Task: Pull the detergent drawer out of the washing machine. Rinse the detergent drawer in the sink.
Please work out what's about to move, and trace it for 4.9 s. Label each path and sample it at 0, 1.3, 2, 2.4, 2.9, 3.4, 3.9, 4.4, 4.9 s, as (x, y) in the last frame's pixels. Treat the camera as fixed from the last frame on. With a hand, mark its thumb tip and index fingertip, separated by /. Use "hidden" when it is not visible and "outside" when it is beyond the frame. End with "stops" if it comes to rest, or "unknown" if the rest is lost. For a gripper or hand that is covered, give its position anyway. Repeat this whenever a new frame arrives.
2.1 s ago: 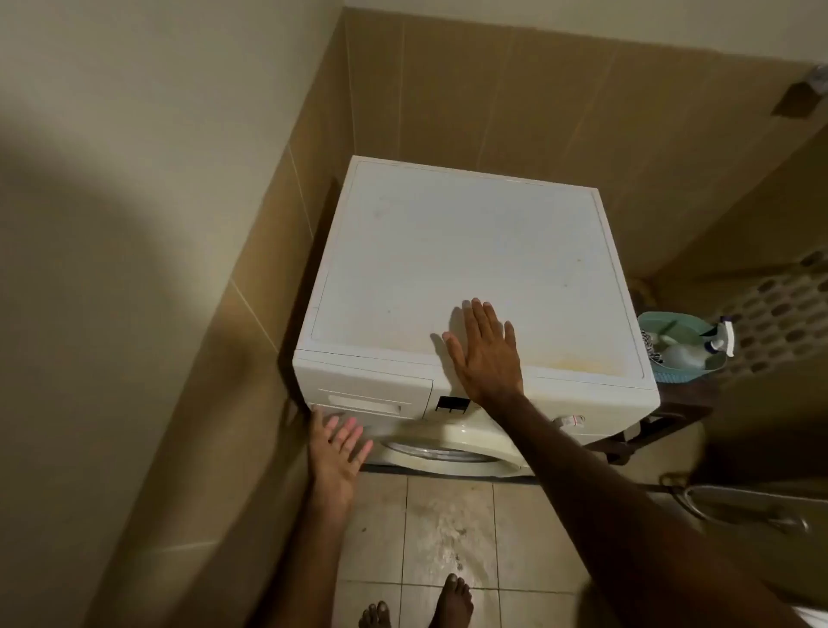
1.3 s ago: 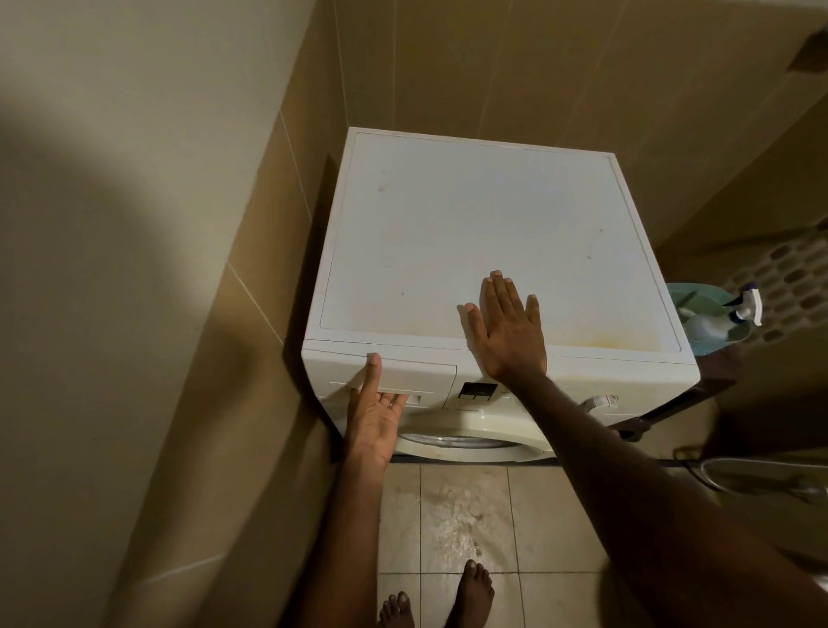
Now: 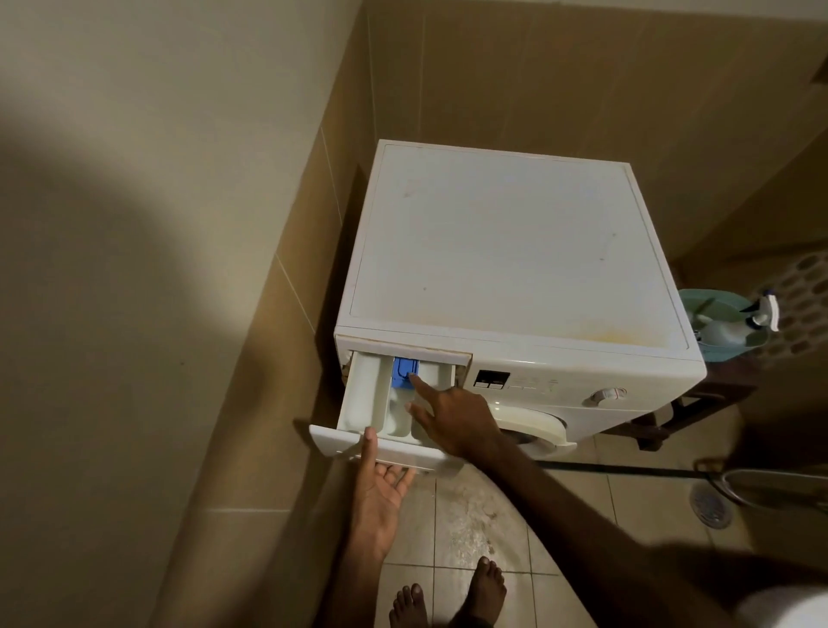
white detergent drawer with blue insert: (392, 407) (423, 480) outside outside hidden hidden hidden hidden hidden
left hand: (374, 435)/(380, 434) (421, 543)/(412, 525) outside outside unknown
right hand: (408, 398)/(410, 365) (517, 486)/(512, 465) outside outside unknown

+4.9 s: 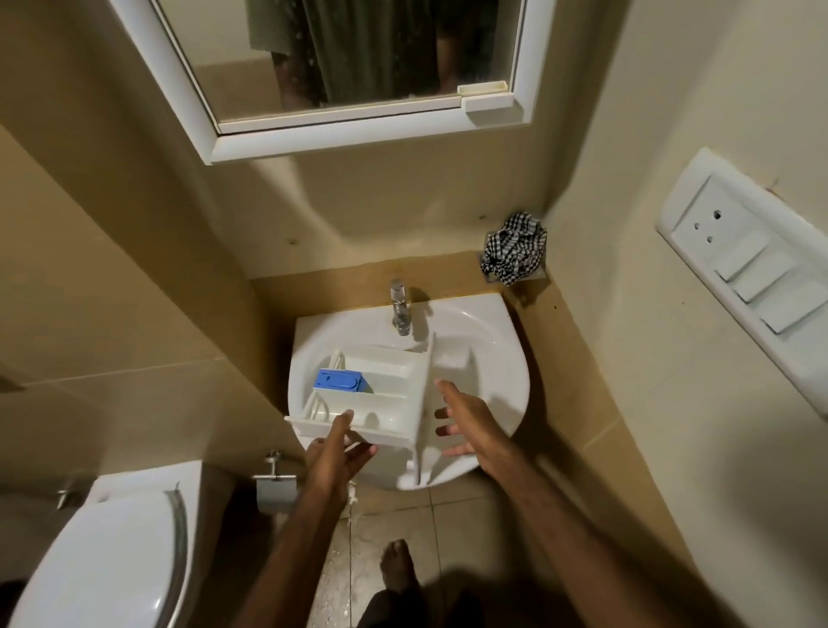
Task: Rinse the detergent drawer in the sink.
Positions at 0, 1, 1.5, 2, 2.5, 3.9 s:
white detergent drawer with blue insert: (369, 396) (381, 375) (374, 366) (378, 367) (387, 369) (399, 373)
left hand: (356, 418)/(352, 426) (379, 304)/(393, 284) (402, 299)/(413, 286) (404, 290)/(409, 277) (347, 368)/(344, 367) (391, 369)/(417, 357)
right hand: (437, 382)/(436, 398) (424, 365)/(422, 369) (413, 360)/(420, 361) (411, 362)/(433, 354) (420, 375)/(437, 364) (431, 382)/(440, 378)

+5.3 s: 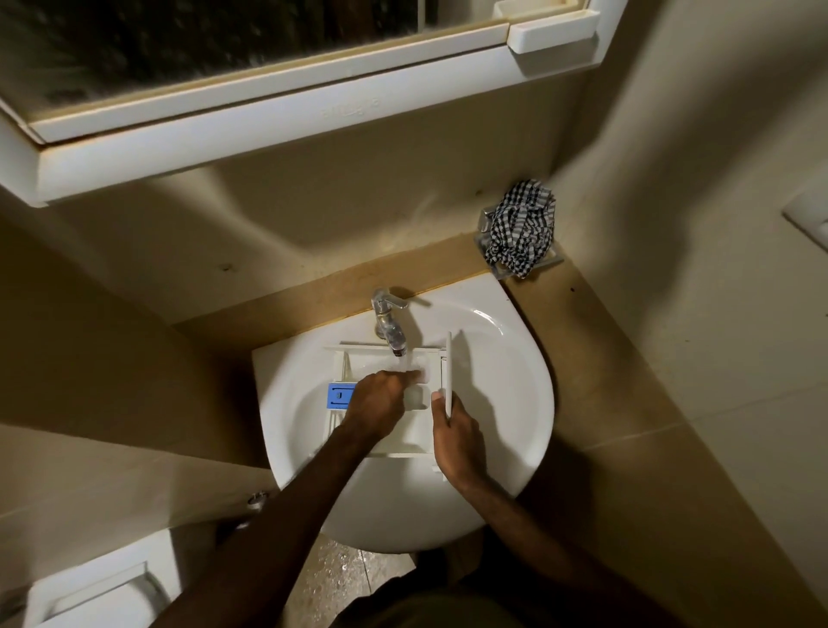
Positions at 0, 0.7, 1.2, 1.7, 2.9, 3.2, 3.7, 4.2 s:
white detergent drawer with blue insert: (404, 407) (386, 396) (390, 402) (395, 425) (398, 414) (409, 413) (424, 410) (425, 404)
left hand: (405, 388)/(418, 361) (432, 393)/(426, 369) (416, 386)/(418, 383) (408, 375)/(394, 361) (407, 353)/(388, 363) (401, 364)/(390, 365) (405, 357)/(394, 365) (413, 361)/(387, 366)
right hand: (438, 394)/(436, 394) (439, 389)/(441, 390) (438, 395)/(437, 395) (436, 393)/(443, 407) (446, 388)/(448, 401) (455, 383)/(458, 397) (468, 379)/(471, 391) (475, 374)/(481, 390)

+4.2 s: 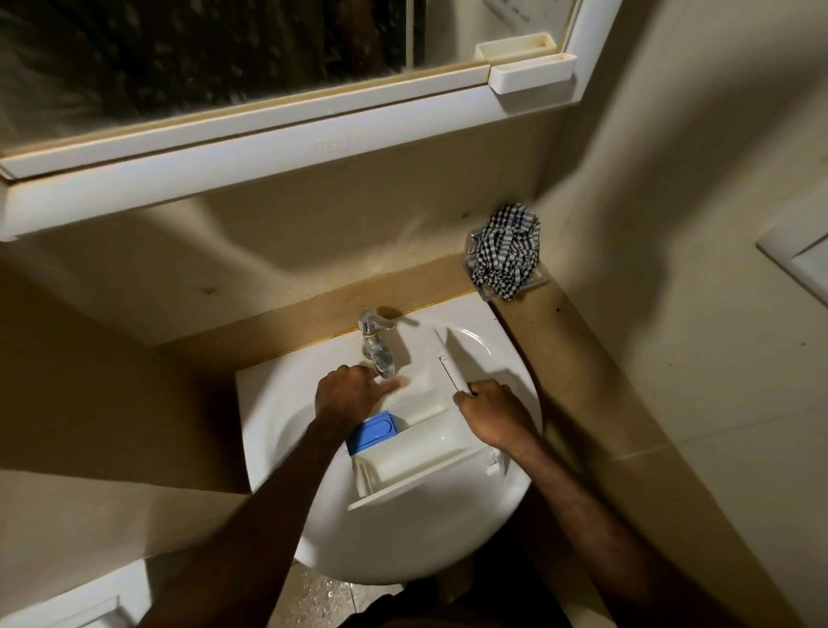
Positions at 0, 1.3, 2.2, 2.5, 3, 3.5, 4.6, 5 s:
white detergent drawer with blue insert: (413, 427) (444, 406) (416, 415) (408, 430) (398, 439) (389, 441) stops
left hand: (401, 382)/(374, 387) (379, 380)/(378, 372) (357, 422)/(350, 423) (331, 415)/(346, 412) (348, 379)/(343, 392) (339, 392)/(362, 406) (341, 402)/(365, 397) (340, 402)/(365, 397)
right hand: (463, 396)/(470, 413) (489, 375)/(496, 392) (465, 419)/(478, 416) (433, 455)/(492, 425) (424, 470)/(419, 455) (389, 439)/(395, 397) (391, 441)/(386, 403) (381, 445)/(382, 401)

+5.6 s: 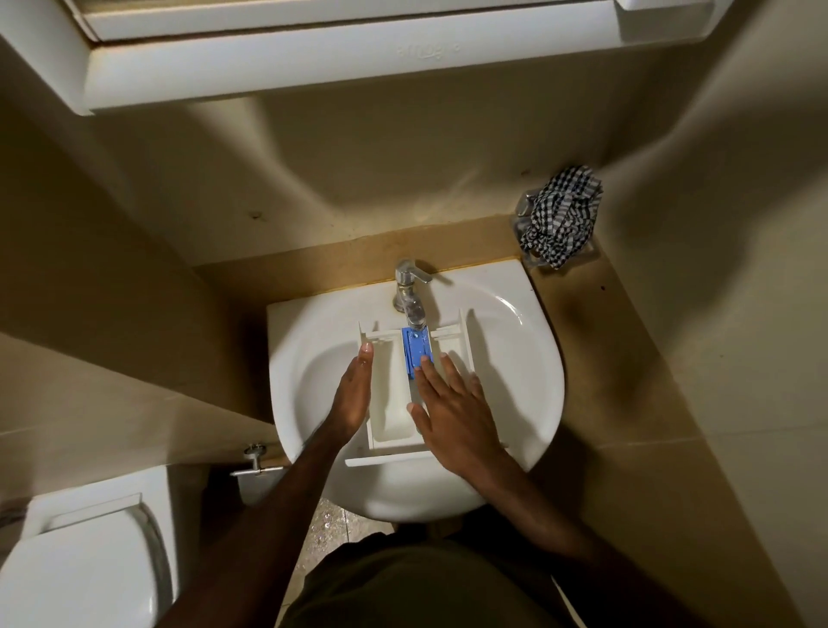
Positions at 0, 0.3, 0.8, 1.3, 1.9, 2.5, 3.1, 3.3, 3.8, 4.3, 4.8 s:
right hand: (415, 409)/(424, 391) (397, 408)/(411, 380) (388, 415)/(413, 391) (388, 423)/(412, 414) (383, 416)/(420, 394) (388, 406)/(415, 374) (394, 413)/(415, 376) (396, 400)/(419, 377) (405, 428)/(421, 440) (399, 422)/(417, 410) (404, 420)/(421, 430)

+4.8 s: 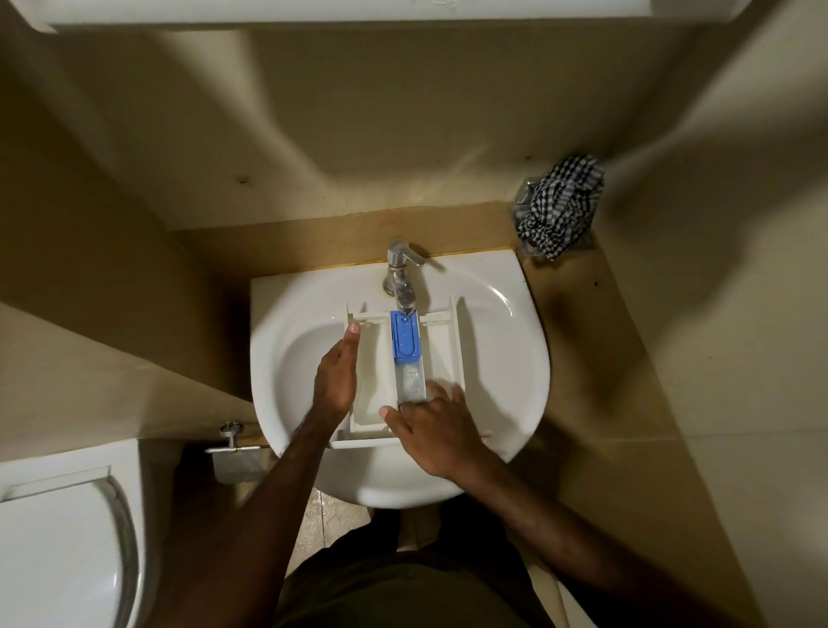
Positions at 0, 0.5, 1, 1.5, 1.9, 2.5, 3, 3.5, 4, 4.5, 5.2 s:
left hand: (354, 325)/(377, 337) (355, 325)/(376, 338) (355, 325)/(377, 341) (364, 369)/(358, 361) (358, 406)/(365, 375) (362, 401)/(362, 371) (360, 402)/(363, 372) (359, 404)/(366, 376) (359, 403)/(356, 373) (400, 363)/(402, 346) (393, 404)/(400, 361)
right hand: (388, 405)/(404, 416) (378, 413)/(402, 392) (381, 411)/(400, 405) (383, 420)/(400, 415) (487, 336)/(484, 336) (401, 362)/(406, 366) (426, 378)/(424, 371) (428, 381)/(423, 372) (426, 364)/(417, 356) (425, 382)/(423, 378) (421, 381)/(419, 382)

